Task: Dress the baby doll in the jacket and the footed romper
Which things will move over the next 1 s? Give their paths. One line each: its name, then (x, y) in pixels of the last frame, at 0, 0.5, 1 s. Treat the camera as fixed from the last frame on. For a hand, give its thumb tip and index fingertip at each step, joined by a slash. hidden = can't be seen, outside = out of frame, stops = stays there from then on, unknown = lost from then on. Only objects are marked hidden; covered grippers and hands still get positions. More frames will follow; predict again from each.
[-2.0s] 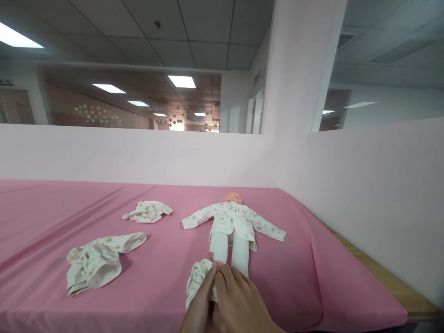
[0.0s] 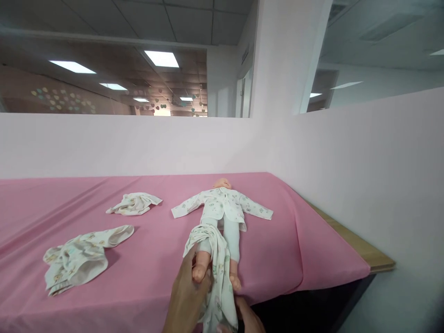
white patterned romper pants: (216, 268) (230, 268) (237, 255)
left hand: (206, 263)/(202, 247) (195, 263)/(189, 246) unknown

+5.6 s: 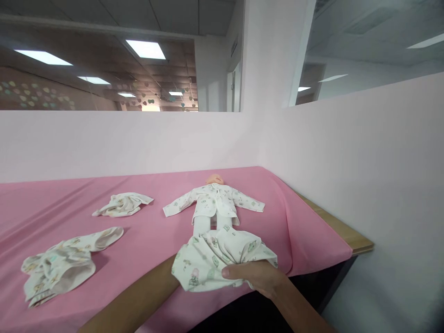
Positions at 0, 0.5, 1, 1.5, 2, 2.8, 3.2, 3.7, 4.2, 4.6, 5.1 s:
white patterned romper pants: hidden (234, 245) (223, 276) (226, 292) (230, 279) (234, 271) (235, 263) (237, 256) (228, 245) (223, 250) (217, 251)

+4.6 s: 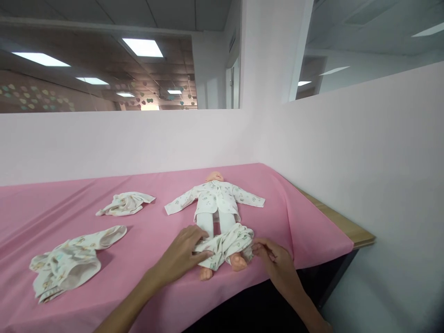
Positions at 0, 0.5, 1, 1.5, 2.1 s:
white patterned romper pants: (225, 246) (218, 248) (220, 241) (220, 229) (220, 233)
left hand: (212, 250)/(211, 240) (205, 217)/(201, 227) (203, 216)/(198, 224) (204, 200)/(206, 200) (196, 221)/(206, 208)
right hand: (255, 243)/(250, 242) (208, 226)/(211, 231) (230, 220)/(234, 223) (230, 198)/(230, 202) (239, 219)/(238, 221)

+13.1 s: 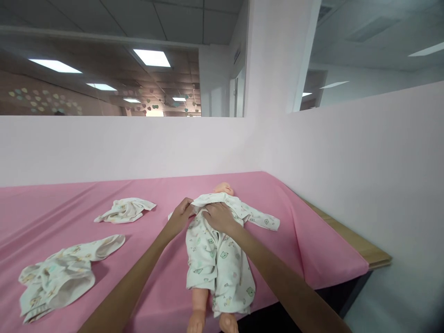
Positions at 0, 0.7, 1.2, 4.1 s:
baby doll: (219, 231) (217, 222) (217, 222) (220, 229)
white patterned romper pants: (219, 259) (218, 249) (219, 237) (220, 266)
white patterned baby jacket: (228, 203) (216, 202) (213, 204) (222, 211)
left hand: (194, 204)/(195, 207) (196, 220)/(197, 221) (202, 211)/(203, 217) (204, 211)/(208, 210)
right hand: (205, 209)/(206, 212) (239, 214)/(235, 210) (242, 205)/(241, 210) (233, 207)/(230, 209)

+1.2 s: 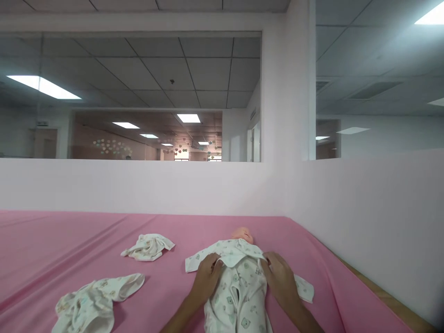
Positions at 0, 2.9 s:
baby doll: (238, 273) (239, 286)
white patterned romper pants: (237, 298) outside
white patterned baby jacket: (236, 252) (243, 262)
right hand: (263, 258)/(262, 264) (253, 259)/(250, 261)

